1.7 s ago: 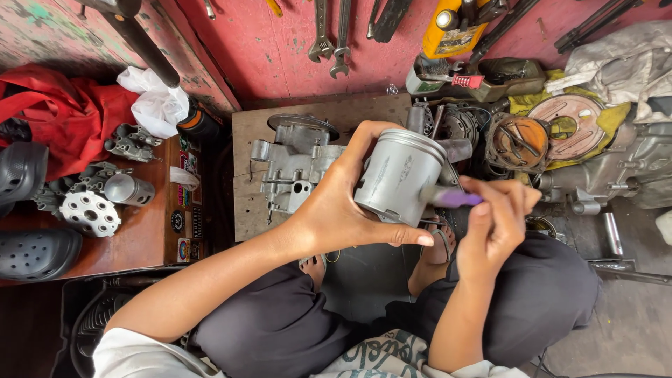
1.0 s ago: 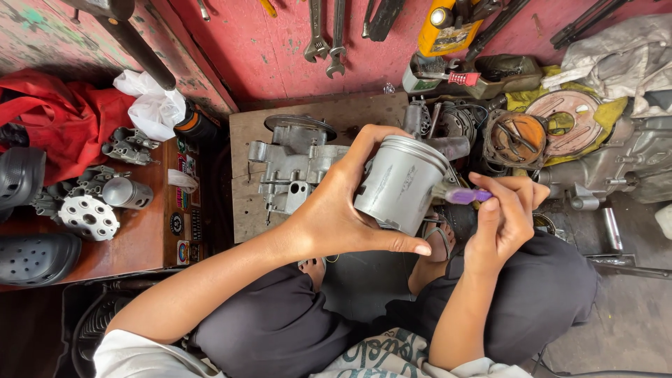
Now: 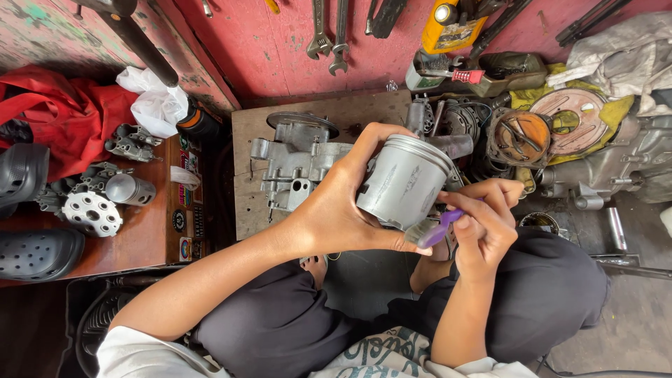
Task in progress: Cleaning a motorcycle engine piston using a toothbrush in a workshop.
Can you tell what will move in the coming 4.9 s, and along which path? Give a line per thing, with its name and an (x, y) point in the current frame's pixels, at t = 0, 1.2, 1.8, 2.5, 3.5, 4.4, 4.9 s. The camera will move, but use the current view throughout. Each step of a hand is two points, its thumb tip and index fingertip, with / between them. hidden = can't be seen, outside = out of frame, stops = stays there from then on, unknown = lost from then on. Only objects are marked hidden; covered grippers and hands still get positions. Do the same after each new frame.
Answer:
purple toothbrush: (440, 227) (444, 215) (458, 199) (441, 221) (463, 187) (472, 192) (469, 196)
left hand: (424, 253)/(414, 142) (422, 250)/(410, 143) (425, 249)/(411, 142) (424, 249)/(410, 144) (422, 245)/(413, 142) (426, 255)/(430, 133) (416, 251)/(438, 142)
right hand: (465, 214)/(445, 193) (466, 207)/(444, 190) (475, 200)/(456, 182) (463, 210)/(440, 193) (483, 196)/(462, 175) (492, 199)/(469, 178) (495, 205)/(472, 180)

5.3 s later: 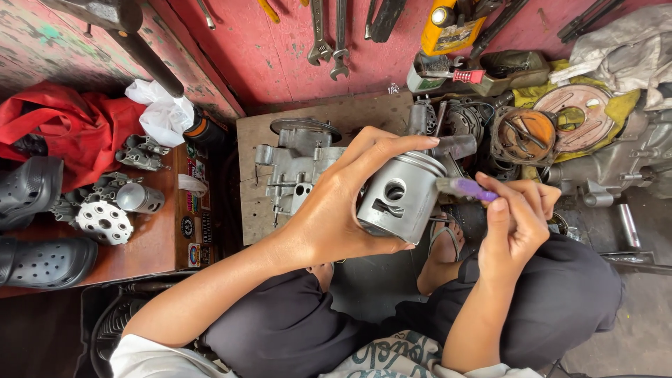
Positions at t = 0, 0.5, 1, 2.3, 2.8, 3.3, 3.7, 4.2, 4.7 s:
purple toothbrush: (471, 189) (459, 203) (454, 207) (439, 225) (443, 217) (454, 206) (448, 215) (460, 199) (452, 205)
left hand: (407, 249)/(432, 144) (405, 247)/(431, 147) (405, 242)/(428, 143) (409, 240)/(424, 150) stops
right hand: (498, 201)/(478, 177) (485, 207)/(467, 184) (480, 207)/(464, 191) (473, 215)/(457, 198) (470, 212)/(454, 196) (478, 208)/(463, 191) (472, 211)/(456, 196) (482, 203)/(465, 189) (474, 204)/(457, 192)

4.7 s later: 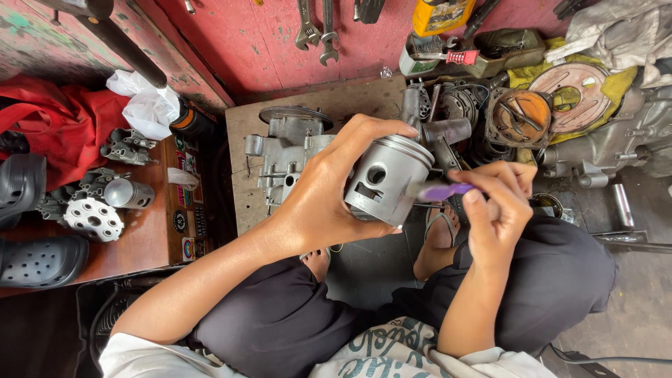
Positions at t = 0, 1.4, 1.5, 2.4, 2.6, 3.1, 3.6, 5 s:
purple toothbrush: (445, 191) (415, 225) (440, 199) (462, 177) (455, 193) (435, 216) (455, 196) (446, 200)
left hand: (397, 227)/(411, 136) (405, 221)/(413, 136) (404, 227)/(414, 136) (408, 235)/(416, 136) (406, 235)/(417, 136) (411, 236)/(417, 137) (409, 237)/(418, 137) (395, 225)/(414, 139)
right hand: (468, 189)/(451, 177) (448, 209)/(433, 196) (462, 197)/(447, 188) (481, 186)/(464, 186) (474, 193)/(458, 191) (463, 205)/(447, 202) (473, 198)/(458, 197) (466, 201)/(459, 198)

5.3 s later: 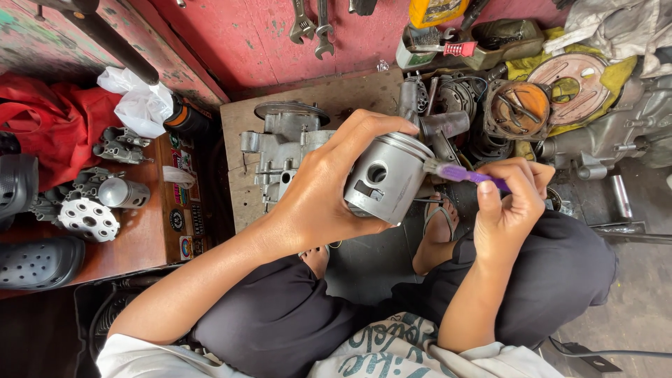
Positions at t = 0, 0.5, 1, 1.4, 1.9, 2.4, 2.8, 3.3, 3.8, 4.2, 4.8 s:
purple toothbrush: (467, 175) (445, 199) (432, 210) (427, 208) (439, 197) (461, 178) (465, 182) (468, 184) (454, 197) (462, 188) (432, 217)
left hand: (388, 220)/(414, 134) (386, 213)/(419, 140) (382, 211)/(420, 145) (368, 204)/(415, 147) (370, 207)/(416, 145) (369, 209)/(416, 146) (382, 215)/(422, 143) (398, 222)/(422, 133) (417, 232)/(410, 120) (420, 232)/(407, 119) (409, 235)/(406, 121)
right hand: (481, 183)/(474, 185) (467, 195)/(462, 194) (459, 204)/(454, 197) (452, 202)/(451, 198) (459, 196)/(455, 194) (474, 184)/(470, 185) (476, 187)/(468, 190) (480, 189)/(468, 190) (473, 197)/(460, 199) (476, 195)/(462, 194) (452, 209)/(436, 197)

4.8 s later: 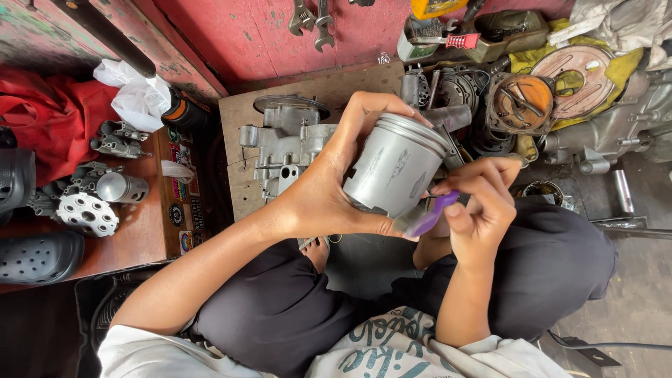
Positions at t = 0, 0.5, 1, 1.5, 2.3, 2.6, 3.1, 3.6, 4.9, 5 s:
purple toothbrush: (434, 213) (441, 213) (452, 194) (460, 181) (436, 187) (411, 201) (407, 201) (421, 194) (420, 189) (447, 167)
left hand: (411, 232)/(408, 116) (418, 241)/(416, 122) (416, 240)/(412, 118) (420, 225)/(409, 117) (401, 206)/(410, 123) (404, 199)/(413, 129) (392, 198)/(416, 134) (395, 204)/(418, 130) (357, 193)/(415, 132) (355, 197)/(415, 133)
right hand: (455, 205)/(438, 193) (456, 207)/(439, 200) (460, 200)/(443, 194) (467, 189)/(454, 189) (447, 190)/(443, 188) (430, 195)/(429, 192) (425, 193)/(426, 194) (436, 194)/(434, 190) (439, 190)/(439, 190) (454, 176)/(454, 181)

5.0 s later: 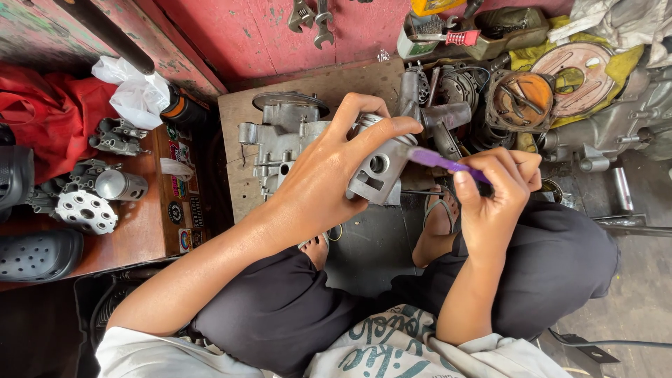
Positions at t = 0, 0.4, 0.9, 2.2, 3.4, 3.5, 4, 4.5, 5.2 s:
silver engine piston: (381, 163) (380, 161) (380, 162) (383, 163) (387, 165) (389, 166) (392, 161) (400, 165) (401, 172)
purple toothbrush: (446, 164) (425, 178) (440, 166) (444, 166) (429, 193) (457, 168) (467, 172) (464, 184) (481, 177)
left hand: (355, 194)/(414, 129) (359, 192)/(413, 128) (350, 196)/(413, 129) (369, 199)/(416, 122) (404, 208)/(418, 120) (386, 210)/(417, 121) (408, 214)/(414, 110) (420, 235)/(414, 108) (416, 257)/(413, 108)
right hand: (454, 172)/(454, 178) (439, 181)/(440, 183) (448, 175)/(448, 179) (450, 178)/(447, 180) (442, 189)/(440, 192) (462, 180)/(458, 181) (473, 180)/(465, 185) (472, 193)/(461, 193) (481, 189)/(467, 196)

